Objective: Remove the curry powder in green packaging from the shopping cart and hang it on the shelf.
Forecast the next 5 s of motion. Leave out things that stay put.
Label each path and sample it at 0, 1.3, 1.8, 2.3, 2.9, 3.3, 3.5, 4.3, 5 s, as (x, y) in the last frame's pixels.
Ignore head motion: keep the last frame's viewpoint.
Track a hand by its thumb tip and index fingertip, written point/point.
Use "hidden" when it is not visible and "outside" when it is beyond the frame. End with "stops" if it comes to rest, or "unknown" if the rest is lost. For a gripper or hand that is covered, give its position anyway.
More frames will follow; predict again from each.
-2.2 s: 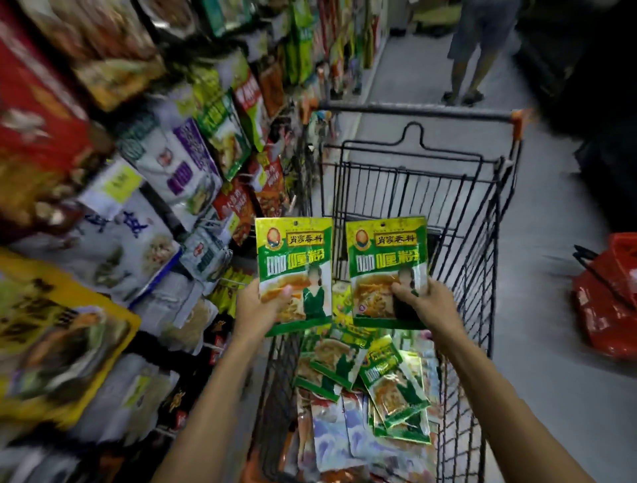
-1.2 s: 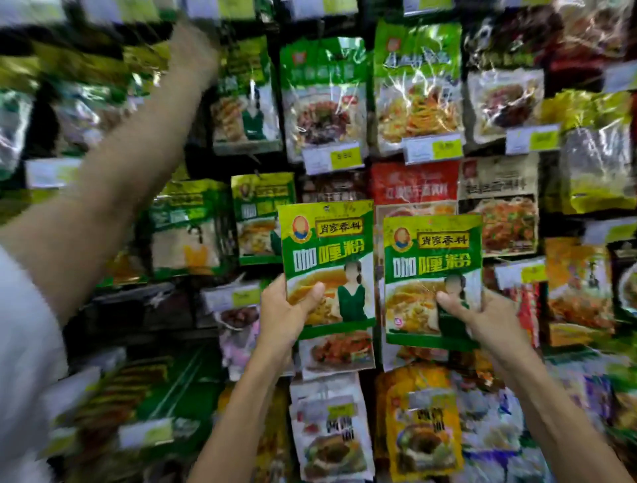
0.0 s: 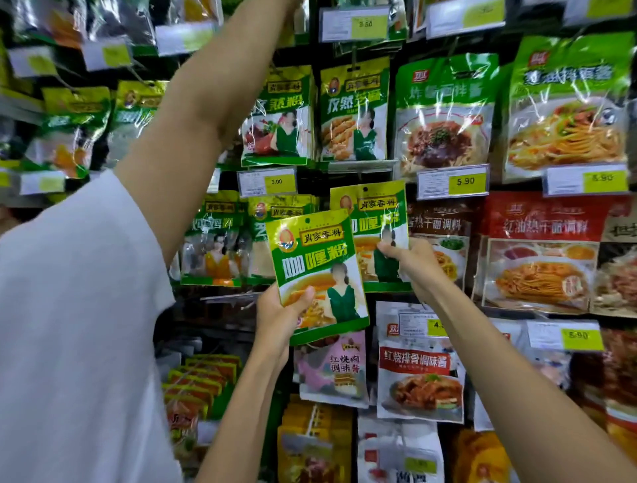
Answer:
green curry powder packet: (317, 276) (322, 273) (348, 276) (395, 273) (367, 244) (361, 244) (361, 244) (350, 236) (350, 236)
green curry powder packet: (373, 237) (378, 240) (400, 214) (400, 214) hidden hidden hidden hidden hidden
left hand: (314, 290)/(307, 275) (324, 286)/(319, 274) (352, 292)/(345, 277) (367, 261)/(361, 245) (345, 181)/(353, 153) (331, 183)/(345, 157) (326, 184)/(344, 155) (524, 384)/(527, 384) outside
right hand: (378, 243)/(380, 251) (378, 238)/(381, 246) (420, 271)/(409, 268) (421, 271)/(412, 272) (385, 239)/(380, 245) (376, 236)/(373, 249) (373, 239)/(377, 260) outside/(628, 473) unknown

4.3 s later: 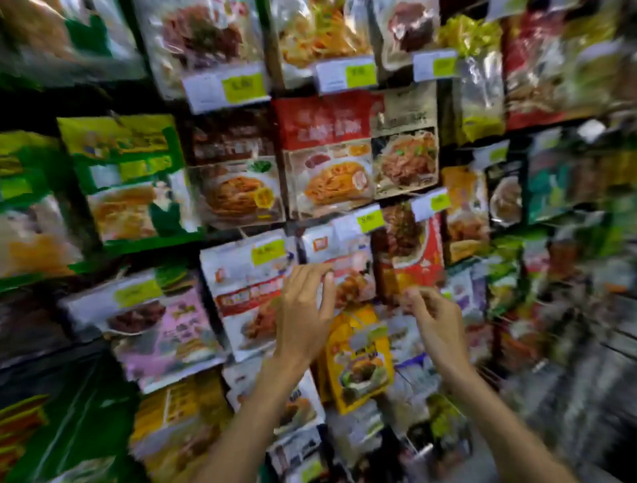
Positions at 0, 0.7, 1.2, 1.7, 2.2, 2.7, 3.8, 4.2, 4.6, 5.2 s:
green curry powder packet: hidden outside outside outside (474, 350) (174, 231) outside outside (92, 197) (79, 172)
green curry powder packet: hidden outside outside outside (584, 389) (334, 227) (132, 186) (136, 176) (136, 176) hidden
left hand: (328, 271)/(332, 270) outside outside outside (473, 358)/(466, 340) (204, 241)/(185, 217) outside (49, 229)/(25, 219) (61, 153)/(56, 153) (7, 52)/(13, 30)
right hand: (411, 290)/(401, 299) outside outside outside (591, 403)/(605, 412) (340, 238)/(341, 241) (141, 173)/(149, 187) (162, 169)/(177, 168) (168, 178)/(175, 199) (151, 158)/(154, 179)

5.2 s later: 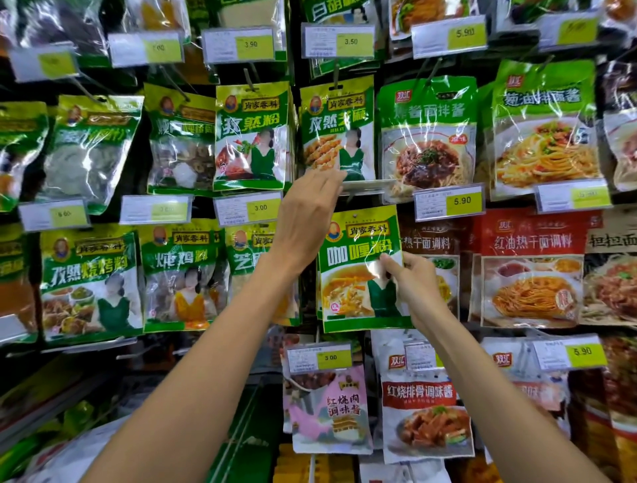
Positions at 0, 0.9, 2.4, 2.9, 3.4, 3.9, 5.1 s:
green curry powder packet: hidden hidden outside outside outside (450, 413) (241, 289)
green curry powder packet: hidden hidden hidden hidden outside (574, 422) (357, 271)
left hand: (337, 187)/(341, 174) (351, 248)/(356, 231) outside outside outside (439, 428)/(435, 409) (252, 308)/(242, 286)
right hand: (381, 254)/(377, 270) (431, 299)/(429, 290) unknown

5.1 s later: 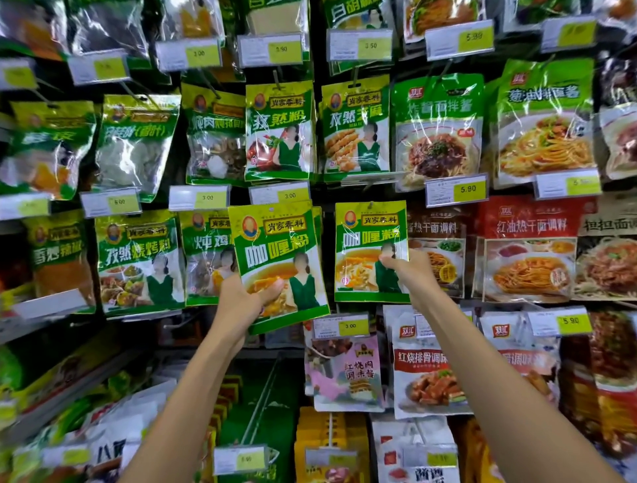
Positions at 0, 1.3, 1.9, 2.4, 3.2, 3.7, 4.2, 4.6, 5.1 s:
green curry powder packet: (279, 265) (377, 246) (367, 248) (381, 242) stops
left hand: (285, 281)/(277, 263) (297, 203)/(285, 182) (297, 202)/(285, 182) (324, 223)/(319, 204) outside outside outside outside outside
right hand: (379, 253)/(386, 254) (388, 246)/(389, 251) (382, 252)/(394, 266) (429, 266)/(430, 265) outside unknown

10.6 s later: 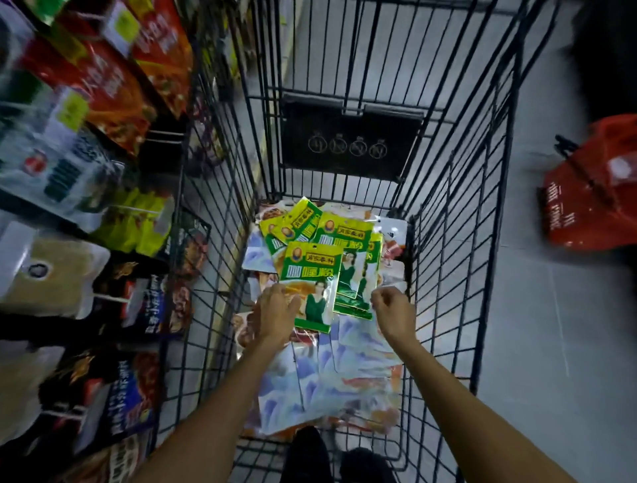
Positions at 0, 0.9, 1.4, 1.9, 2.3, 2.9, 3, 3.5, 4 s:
green curry powder packet: (308, 286) (287, 268) (71, 191) hidden hidden hidden hidden hidden hidden
green curry powder packet: (343, 254) (349, 245) (299, 103) hidden hidden hidden hidden hidden hidden
left hand: (298, 296)/(289, 294) (291, 281)/(277, 272) (75, 201)/(53, 193) unknown
right hand: (375, 292)/(372, 303) (351, 256)/(354, 257) (320, 140)/(321, 139) unknown

